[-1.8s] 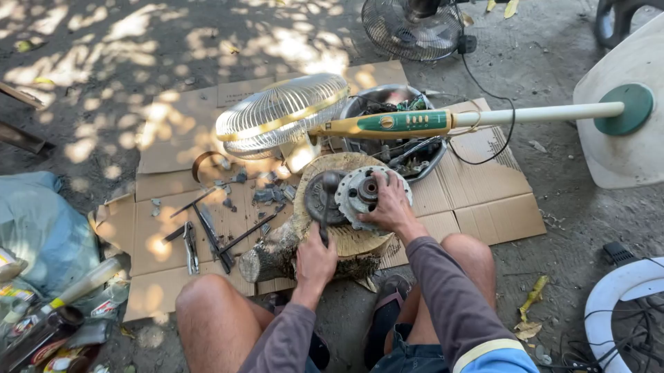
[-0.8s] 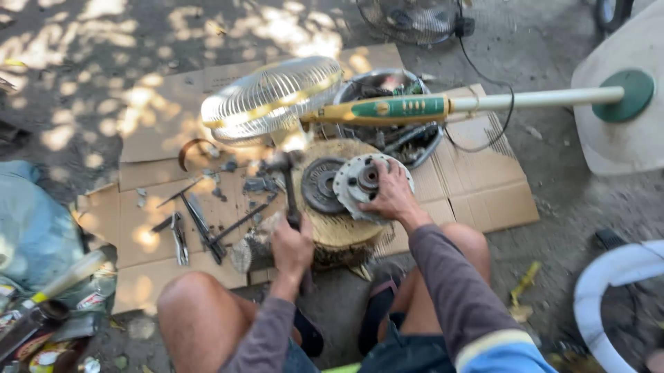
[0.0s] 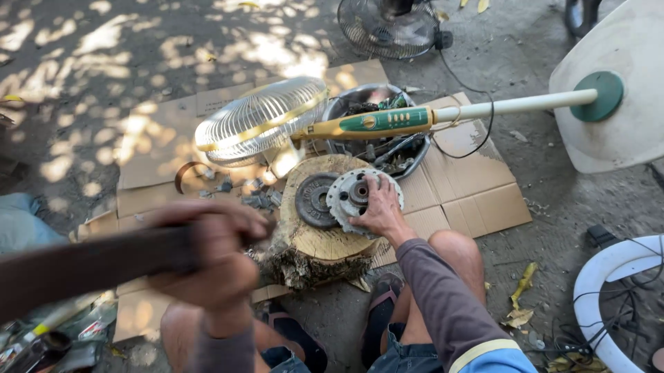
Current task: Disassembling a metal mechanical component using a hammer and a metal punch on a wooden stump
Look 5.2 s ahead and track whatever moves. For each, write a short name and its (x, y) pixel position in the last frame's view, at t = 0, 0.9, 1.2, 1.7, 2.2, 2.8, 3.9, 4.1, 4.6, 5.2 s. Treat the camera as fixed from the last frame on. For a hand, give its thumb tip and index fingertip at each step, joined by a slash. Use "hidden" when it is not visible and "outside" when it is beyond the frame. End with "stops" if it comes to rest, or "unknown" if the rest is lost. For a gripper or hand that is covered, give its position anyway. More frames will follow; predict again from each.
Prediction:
dark metal hammer: (104, 264) (316, 223) (282, 199) (314, 225) (312, 181) (302, 193) (293, 214) (322, 239) (323, 235) (3, 298)
left hand: (179, 241)/(199, 208) (322, 247)/(320, 250) (303, 217)/(302, 211) (321, 236)/(322, 234) (322, 196)/(318, 198) (312, 211)/(312, 210) (307, 229)/(308, 227) (331, 265)/(328, 264) (332, 259)/(329, 256) (127, 208)/(76, 217)

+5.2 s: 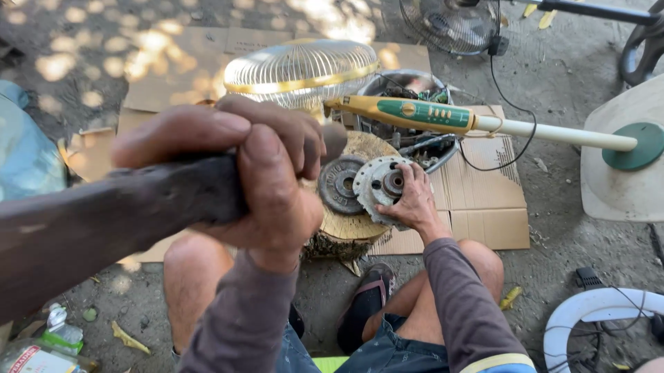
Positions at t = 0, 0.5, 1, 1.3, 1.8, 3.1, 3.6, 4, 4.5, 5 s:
dark metal hammer: (124, 207) (314, 188) (331, 183) (115, 188) (337, 214) (332, 196) (351, 196) (302, 104) (356, 192) (352, 147)
silver perforated metal hub: (387, 189) (389, 189) (390, 189) (389, 189) (387, 185) (396, 184) (398, 187) (395, 184) (398, 188) (401, 183)
left hand: (259, 137)/(212, 133) (322, 211)/(322, 210) (345, 210)/(346, 210) (248, 120)/(198, 112) (342, 240)/(338, 240) (342, 221)/(338, 215) (357, 217)/(354, 219) (346, 138)/(347, 127) (354, 224)/(350, 215) (348, 172)/(341, 156)
right hand: (380, 210)/(398, 166) (380, 213)/(397, 168) (381, 210)/(400, 167) (383, 211)/(401, 167) (377, 206)/(399, 166) (379, 208)/(403, 162) (385, 204)/(409, 166) (383, 202)/(408, 164) (383, 207)/(408, 168) (388, 201)/(414, 164)

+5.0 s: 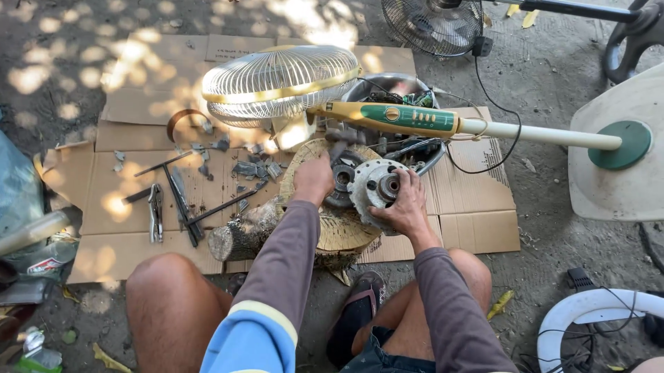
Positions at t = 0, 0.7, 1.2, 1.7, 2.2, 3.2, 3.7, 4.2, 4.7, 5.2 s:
dark metal hammer: (332, 157) (321, 183) (296, 181) (287, 195) (287, 195) (287, 195) (287, 195) (293, 181) (305, 205) (304, 199)
dark round weight plate: (343, 178) (343, 178) (343, 178) (342, 178) (342, 180) (338, 179) (327, 203) (332, 195) stops
left hand: (330, 183)/(322, 168) (317, 205)/(310, 191) (294, 200)/(294, 188) (339, 174)/(337, 172) (344, 161)/(344, 160) (342, 195)/(338, 189) (323, 207)/(326, 206) (293, 199)/(284, 188) (321, 227)/(298, 223) (323, 232)/(297, 212)
right hand: (370, 212)/(394, 172) (369, 214)/(391, 174) (371, 214)/(391, 173) (371, 212)/(392, 172) (368, 211)/(392, 170) (370, 214)/(391, 172) (370, 221)/(373, 173) (358, 217)/(376, 163) (363, 219)/(379, 174) (368, 219)/(377, 172)

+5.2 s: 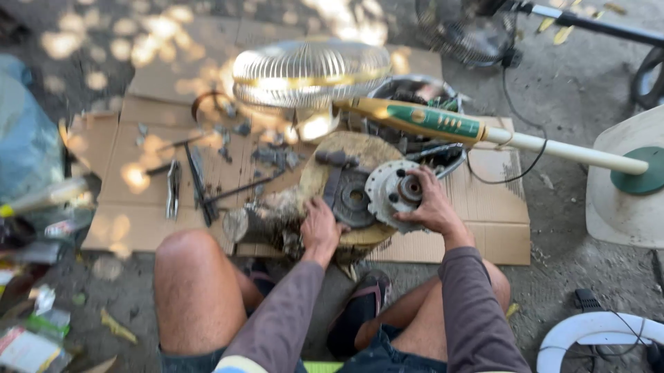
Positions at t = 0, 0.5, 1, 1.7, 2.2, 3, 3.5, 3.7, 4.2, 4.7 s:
dark metal hammer: (329, 192) (345, 192) (361, 206) (252, 200) (347, 203) (236, 216) (341, 215) (339, 202) (338, 177) (337, 212)
silver perforated metal hub: (399, 194) (398, 195) (402, 193) (404, 190) (402, 189) (402, 190) (406, 188) (408, 188) (408, 192) (415, 189)
left hand: (344, 226)/(320, 203) (348, 219)/(344, 214) (361, 234)/(359, 231) (334, 150)/(295, 134) (346, 231)/(341, 232) (264, 156)/(303, 163) (339, 245)/(332, 247) (341, 230)/(336, 231) (362, 201)/(355, 202) (341, 238)/(333, 235)

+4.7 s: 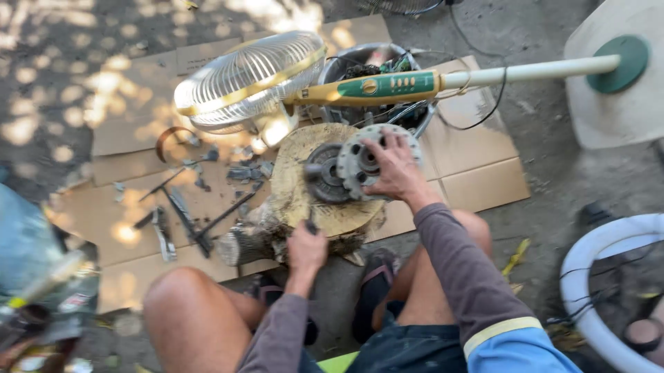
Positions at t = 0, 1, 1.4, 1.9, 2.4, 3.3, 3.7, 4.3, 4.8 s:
dark metal hammer: (311, 207) (301, 207) (301, 207) (307, 194) (299, 189) (161, 238) (326, 213) (303, 179) (322, 204)
silver perforated metal hub: (375, 162) (366, 166) (366, 164) (365, 166) (362, 171) (362, 173) (365, 170) (370, 170) (371, 166)
left hand: (322, 231)/(316, 230) (335, 189)/(335, 188) (284, 201)/(289, 200) (318, 218)/(298, 207) (315, 210)/(312, 213) (259, 188)/(220, 192) (334, 238)/(330, 235) (319, 209)/(317, 202) (331, 234)/(327, 227)

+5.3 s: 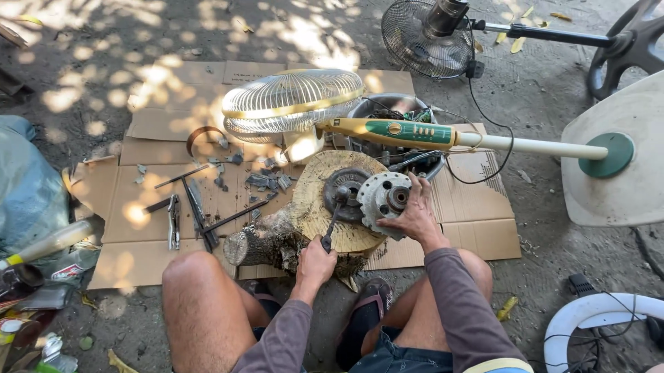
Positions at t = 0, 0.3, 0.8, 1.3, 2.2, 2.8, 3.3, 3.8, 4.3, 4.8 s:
dark metal hammer: (331, 226) (333, 223) (333, 222) (335, 228) (324, 202) (329, 229) (335, 227) (336, 223) (333, 222) (212, 184)
left hand: (331, 254)/(327, 247) (337, 250)/(336, 246) (337, 246)/(334, 239) (339, 255)/(334, 253) (336, 232)/(332, 231) (332, 257)/(328, 250) (338, 256)/(333, 253) (338, 253)/(335, 249) (338, 252)/(335, 246) (312, 204)/(302, 183)
right hand: (377, 222)/(408, 172) (376, 221)/(402, 179) (376, 215)/(399, 172) (375, 219)/(396, 176) (381, 223)/(394, 176) (378, 220)/(395, 176) (379, 221)/(395, 179) (381, 227)/(390, 181) stops

